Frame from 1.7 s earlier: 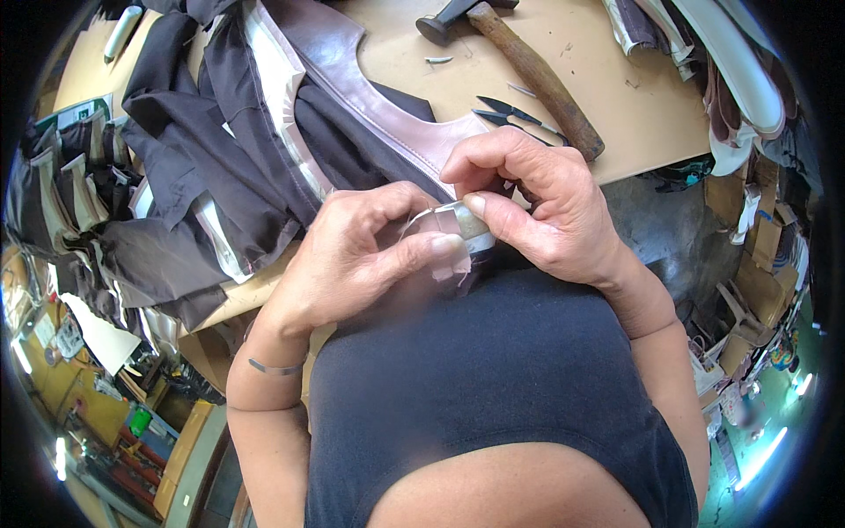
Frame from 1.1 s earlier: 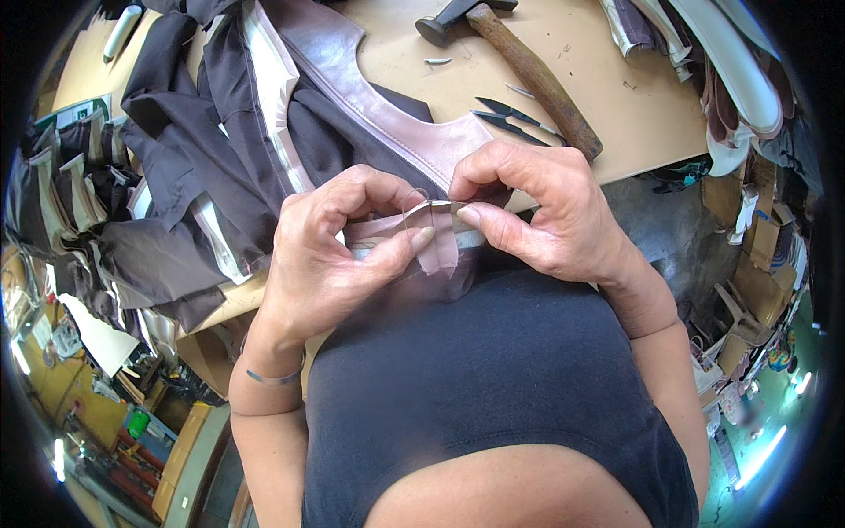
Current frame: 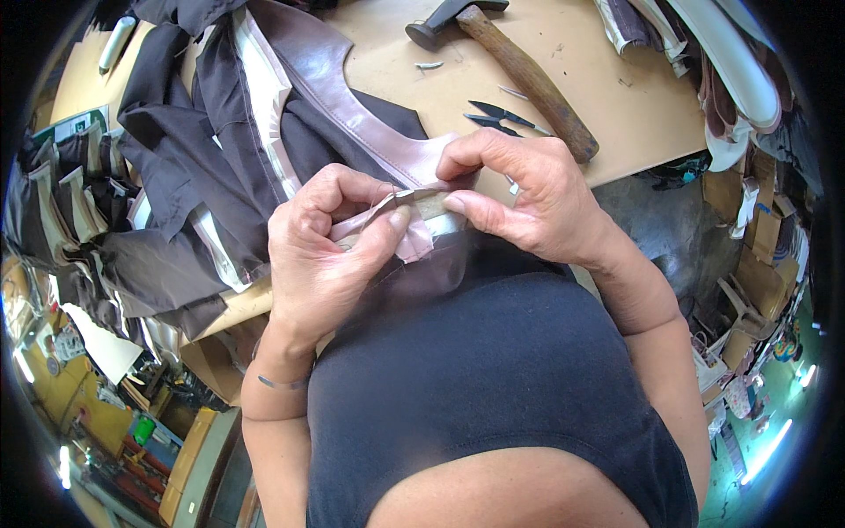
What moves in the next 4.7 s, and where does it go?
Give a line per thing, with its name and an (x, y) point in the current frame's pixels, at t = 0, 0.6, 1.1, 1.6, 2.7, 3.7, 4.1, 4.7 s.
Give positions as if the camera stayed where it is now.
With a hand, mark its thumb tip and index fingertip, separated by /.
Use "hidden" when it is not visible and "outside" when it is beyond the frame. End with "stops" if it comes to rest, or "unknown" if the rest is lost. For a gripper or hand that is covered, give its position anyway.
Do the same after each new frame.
left hand: (402, 217)/(394, 200) (400, 225)/(394, 215) (410, 211)/(399, 203) (403, 209)/(393, 196) (414, 214)/(393, 189) (400, 213)/(402, 182) (416, 237)/(418, 224) (427, 262)/(409, 240)
right hand: (456, 195)/(449, 175) (460, 206)/(450, 189) (463, 204)/(453, 179) (459, 181)/(444, 166) (471, 165)/(444, 156) (453, 193)/(436, 170) (465, 203)/(460, 193) (454, 242)/(473, 240)

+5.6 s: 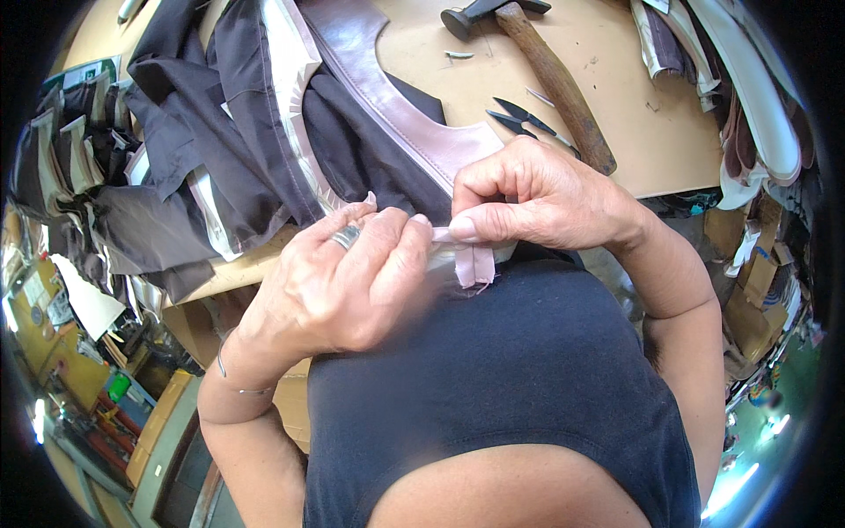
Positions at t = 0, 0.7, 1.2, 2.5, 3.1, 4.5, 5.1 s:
left hand: (401, 256)/(407, 230) (415, 242)/(408, 232) (419, 256)/(413, 255) (429, 236)/(423, 254) (415, 238)/(418, 237) (410, 256)/(429, 237) (406, 269)/(433, 248)
right hand: (455, 236)/(475, 241) (450, 247)/(473, 257) (459, 219)/(472, 239) (502, 233)/(472, 213) (472, 229)/(466, 209) (481, 238)/(481, 229) (472, 234)/(474, 228)

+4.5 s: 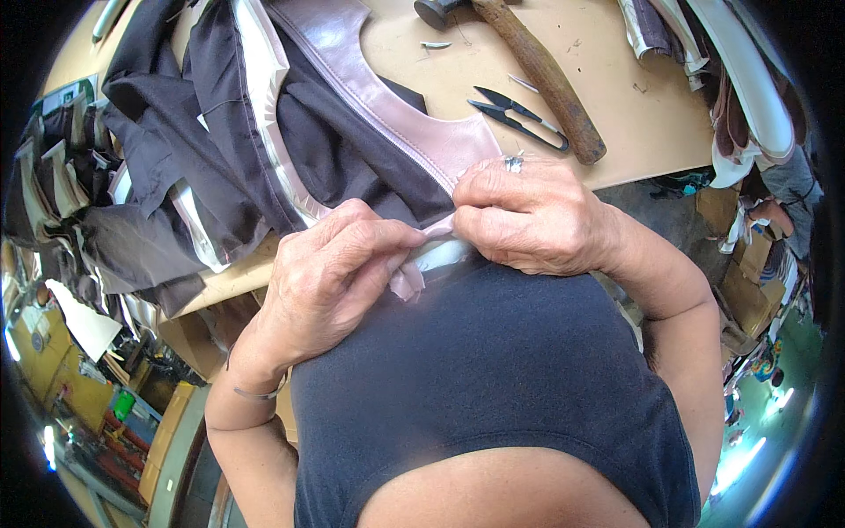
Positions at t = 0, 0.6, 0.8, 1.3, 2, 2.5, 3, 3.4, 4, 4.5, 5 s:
left hand: (396, 256)/(415, 236) (394, 270)/(420, 247) (393, 268)/(418, 246) (405, 258)/(404, 256) (416, 263)/(408, 270) (412, 250)/(406, 265) (413, 241)/(404, 258) (417, 245)/(409, 262) (418, 257)/(412, 270) (410, 268)/(398, 261) (400, 273)/(379, 266)
right hand: (469, 233)/(468, 225) (459, 230)/(462, 223) (454, 233)/(460, 226) (450, 231)/(450, 228) (444, 247)/(453, 240) (458, 241)/(446, 225) (464, 244)/(472, 231) (453, 239)/(453, 226) (451, 244)/(456, 232) (453, 241)/(459, 237) (478, 227)/(481, 223)

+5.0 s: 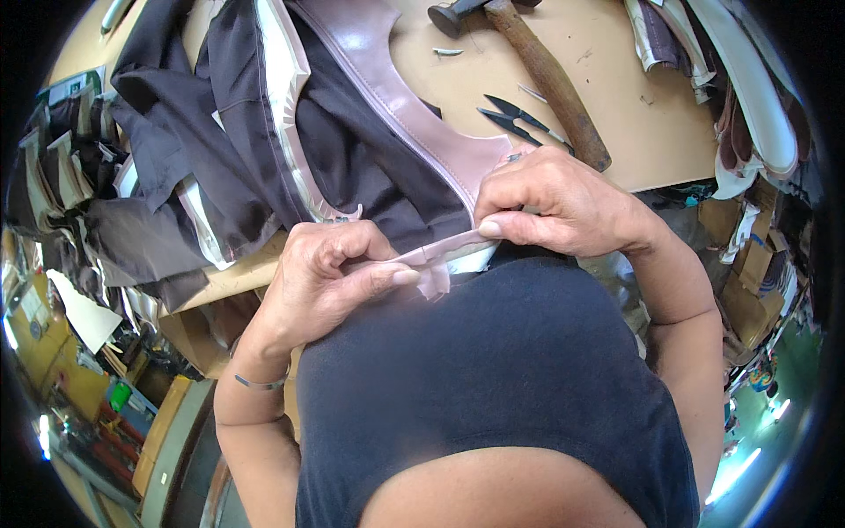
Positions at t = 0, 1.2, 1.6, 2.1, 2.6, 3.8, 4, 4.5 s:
dark fabric lining with pink leather trim: (341, 140) (194, 52) (250, 85) (246, 107) (248, 108) (249, 117) (248, 111) (238, 93)
wooden-handled hammer: (535, 57) (535, 57) (542, 63) (483, 29) (485, 55) (492, 150) (495, 184) (566, 80)
right hand: (484, 234)/(487, 230) (387, 107)/(366, 92) (533, 74)/(546, 38) (467, 42)/outside (484, 62)/(441, 23) (498, 147)/(440, 120) (493, 182)/(437, 166) (551, 76)/(532, 29)

